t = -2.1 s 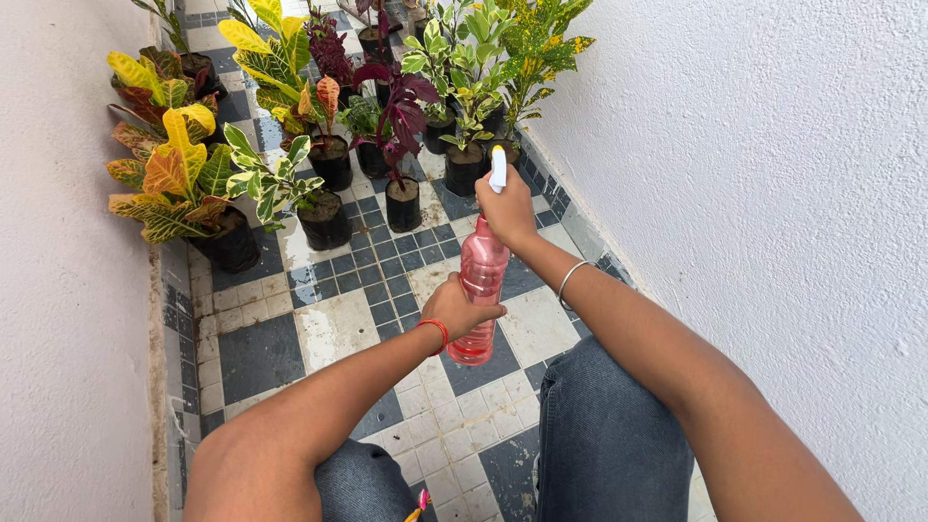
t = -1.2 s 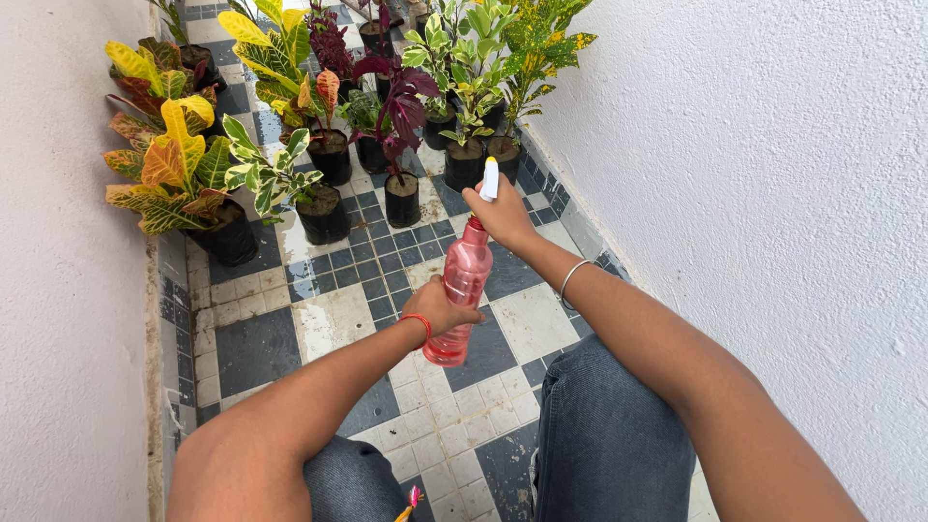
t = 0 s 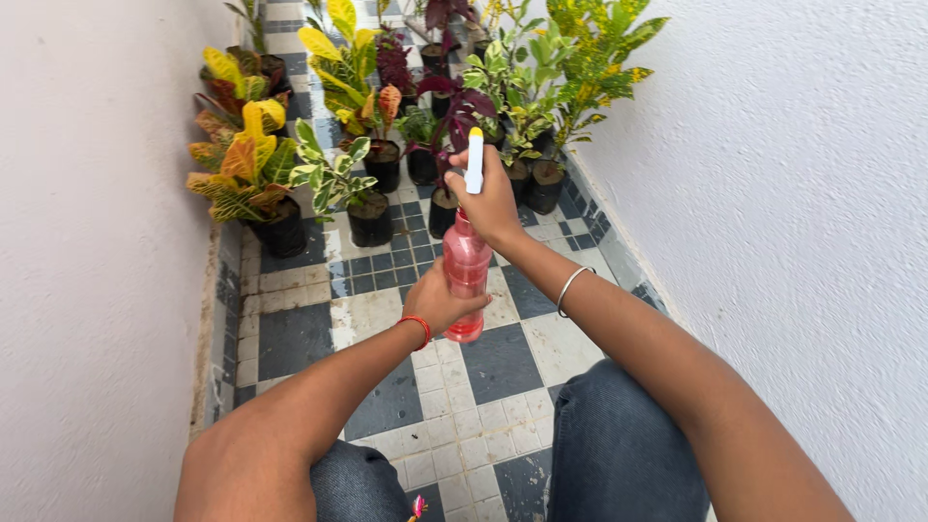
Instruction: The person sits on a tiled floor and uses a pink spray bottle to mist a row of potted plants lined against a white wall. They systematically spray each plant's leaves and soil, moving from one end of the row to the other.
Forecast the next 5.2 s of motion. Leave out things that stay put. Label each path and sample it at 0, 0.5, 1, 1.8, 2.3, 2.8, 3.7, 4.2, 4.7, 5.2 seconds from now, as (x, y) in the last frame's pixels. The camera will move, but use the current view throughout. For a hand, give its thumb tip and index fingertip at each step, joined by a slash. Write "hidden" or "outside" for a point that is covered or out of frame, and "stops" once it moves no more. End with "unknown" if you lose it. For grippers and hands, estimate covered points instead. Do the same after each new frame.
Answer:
pink spray bottle: (467, 254) (379, 201) (355, 217) (396, 192) (415, 190) (439, 181) (488, 173) (498, 191) (505, 208) (504, 215)
left hand: (489, 304)/(454, 270) (421, 231)/(371, 216) (408, 241)/(360, 232) (438, 220)/(387, 209) (453, 220)/(399, 197) (473, 216)/(414, 183) (515, 213)/(468, 163) (518, 232)/(479, 191) (521, 248)/(485, 209) (518, 257)/(481, 215)
right hand: (448, 175)/(461, 160) (328, 101)/(332, 99) (295, 123)/(301, 126) (348, 79)/(353, 91) (367, 75)/(369, 89) (409, 60)/(407, 72) (481, 54)/(479, 70) (493, 78)/(493, 88) (504, 104)/(504, 110) (512, 112)/(509, 124)

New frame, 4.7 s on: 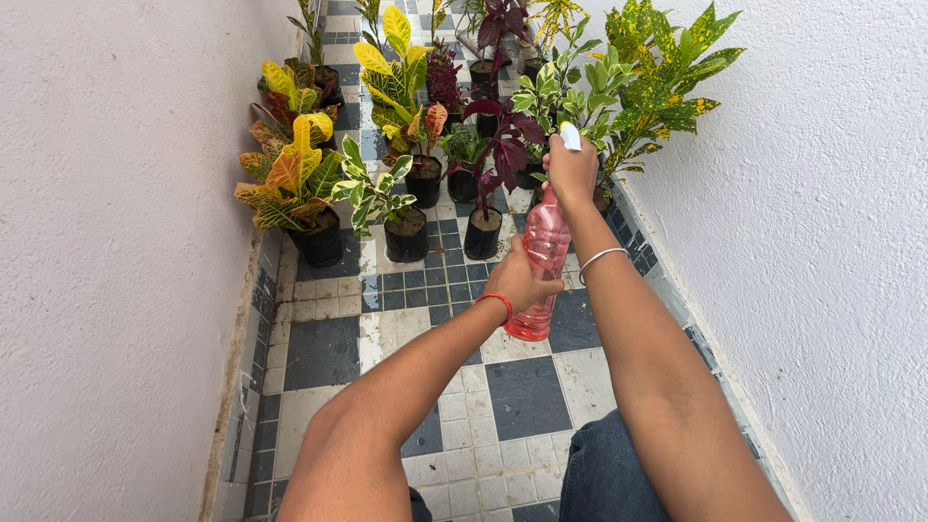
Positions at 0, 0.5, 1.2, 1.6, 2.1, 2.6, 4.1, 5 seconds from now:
pink spray bottle: (547, 244) (545, 250) (529, 252) (518, 244) (466, 258) (415, 303) (424, 323) (430, 339)
left hand: (561, 288)/(525, 242) (556, 295)/(521, 247) (550, 294)/(508, 251) (546, 283)/(501, 246) (500, 295)/(443, 256) (448, 337)/(395, 300) (467, 346)/(413, 327) (467, 369)/(415, 344)
right hand: (556, 137)/(555, 143) (563, 145)/(559, 157) (530, 146)/(529, 162) (505, 137)/(510, 151) (432, 143)/(437, 158) (376, 213)/(385, 214) (354, 250)/(366, 257) (373, 270)/(384, 271)

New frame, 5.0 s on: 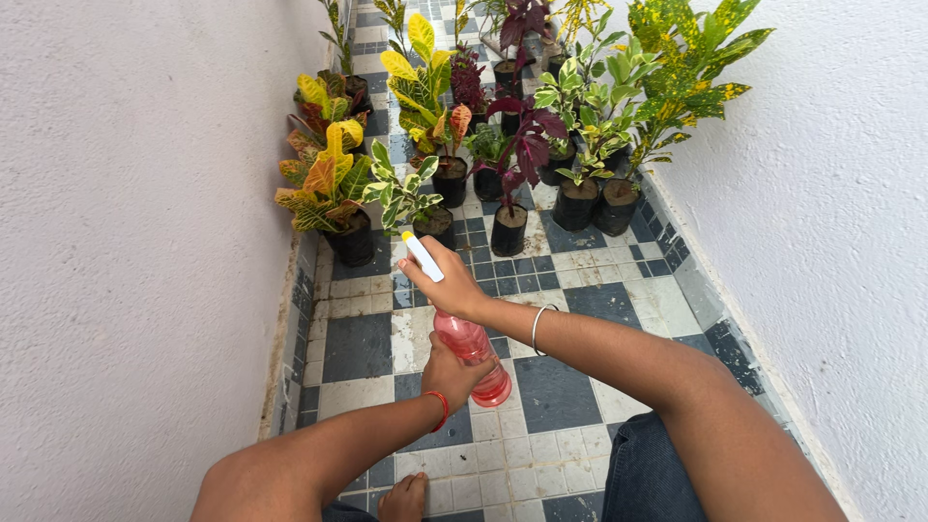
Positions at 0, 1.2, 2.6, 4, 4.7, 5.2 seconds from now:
pink spray bottle: (460, 332) (521, 348) (560, 312) (596, 246) (606, 281) (570, 301)
left hand: (496, 362)/(444, 338) (546, 387)/(499, 351) (576, 354)/(537, 312) (608, 284)/(574, 244) (619, 319)/(579, 276) (587, 334)/(552, 290)
right hand: (404, 265)/(414, 266) (491, 264)/(499, 271) (555, 222)/(555, 233) (622, 146)/(617, 161) (634, 179)/(629, 194) (574, 207)/(577, 221)

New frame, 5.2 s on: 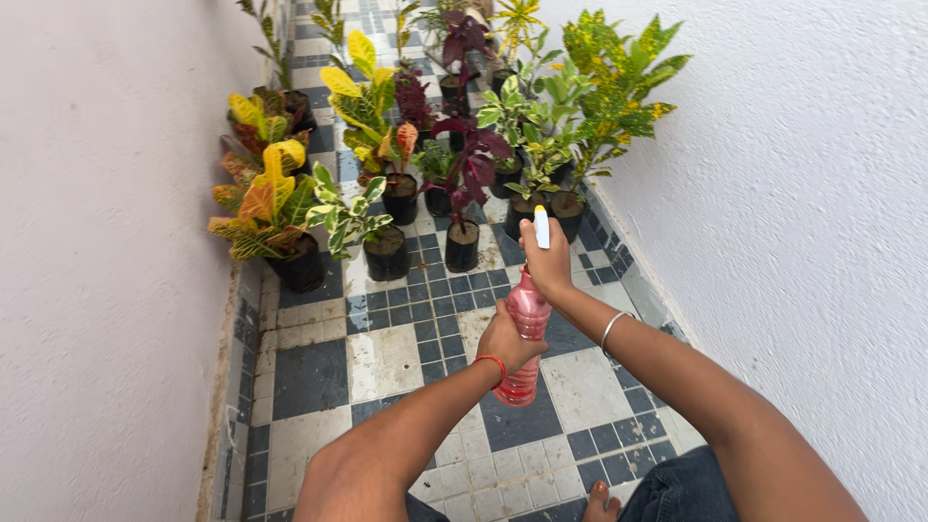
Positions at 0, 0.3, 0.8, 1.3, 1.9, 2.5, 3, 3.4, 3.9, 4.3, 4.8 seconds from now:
pink spray bottle: (526, 316) (489, 283) (448, 248) (427, 284) (417, 295) (431, 240) (476, 224) (516, 216) (534, 230) (514, 236) (483, 260)
left hand: (544, 348)/(508, 306) (512, 315)/(472, 275) (489, 268)/(436, 236) (465, 295)/(418, 274) (451, 309)/(409, 279) (463, 259)/(410, 218) (502, 248)/(454, 209) (535, 250)/(489, 209) (552, 260)/(510, 223) (537, 263)/(491, 232) (511, 281)/(464, 254)
right hand: (524, 223)/(528, 236) (469, 213)/(482, 195) (407, 159)/(416, 154) (369, 207)/(369, 206) (362, 216)/(373, 217) (405, 136)/(407, 143) (460, 120)/(461, 130) (516, 111)/(514, 118) (541, 129)/(540, 138) (507, 135)/(504, 141) (464, 164)/(464, 172)

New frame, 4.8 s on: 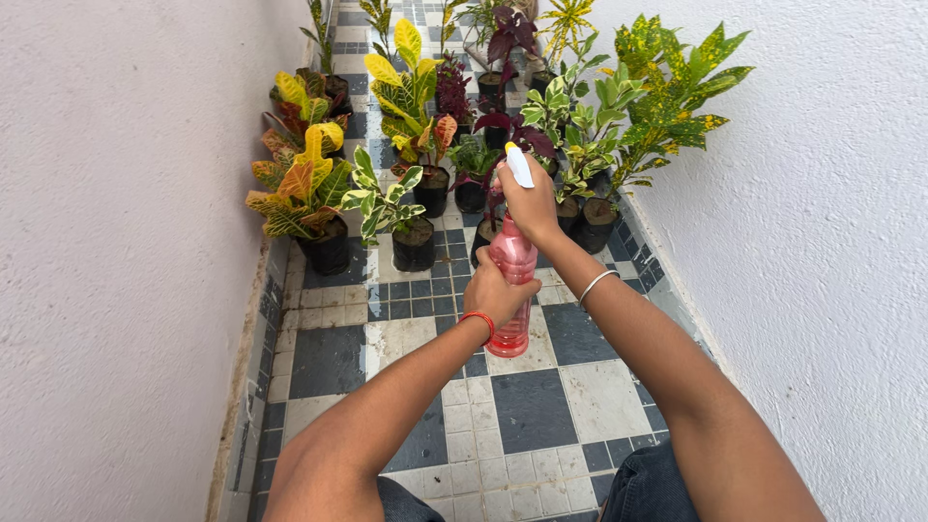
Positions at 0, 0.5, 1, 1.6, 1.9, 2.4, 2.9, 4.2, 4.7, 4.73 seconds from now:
pink spray bottle: (512, 262) (493, 273) (474, 277) (452, 279) (449, 287) (459, 296) (480, 304) (562, 283) (585, 278) (589, 279)
left hand: (539, 285)/(492, 254) (521, 295)/(473, 267) (511, 292)/(457, 275) (490, 292)/(432, 275) (487, 303)/(429, 285) (493, 310)/(439, 294) (511, 323)/(464, 301) (588, 315)/(538, 266) (601, 309)/(569, 262) (604, 310)/(571, 262)
right hand: (502, 164)/(500, 172) (472, 176)/(474, 186) (438, 181)/(445, 197) (399, 195)/(406, 196) (396, 210)/(406, 209) (402, 220)/(415, 223) (443, 218)/(452, 225) (566, 186)/(568, 196) (614, 185)/(611, 195) (617, 184)/(613, 195)

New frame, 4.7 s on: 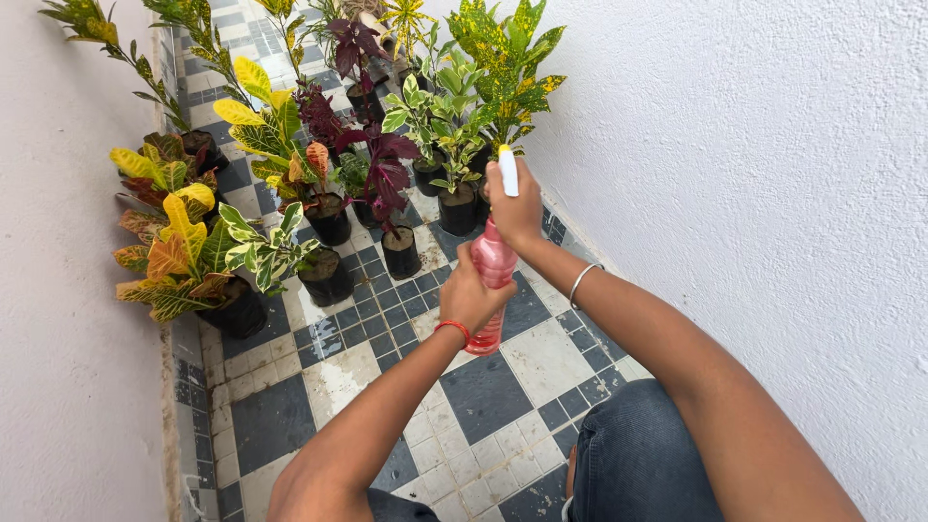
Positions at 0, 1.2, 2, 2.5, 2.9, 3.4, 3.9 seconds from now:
pink spray bottle: (493, 260) (517, 307) (471, 324) (414, 340) (383, 357) (353, 378) (346, 362)
left hand: (514, 285)/(474, 248) (542, 337)/(497, 289) (502, 345)/(449, 301) (449, 337)/(395, 321) (416, 339)/(367, 341) (384, 359)/(331, 366) (381, 340)/(324, 348)
right hand: (490, 164)/(492, 175) (509, 230)/(510, 229) (441, 250)/(443, 253) (365, 273)/(374, 274) (314, 303)/(326, 296) (267, 354)/(276, 338) (261, 328)/(273, 314)

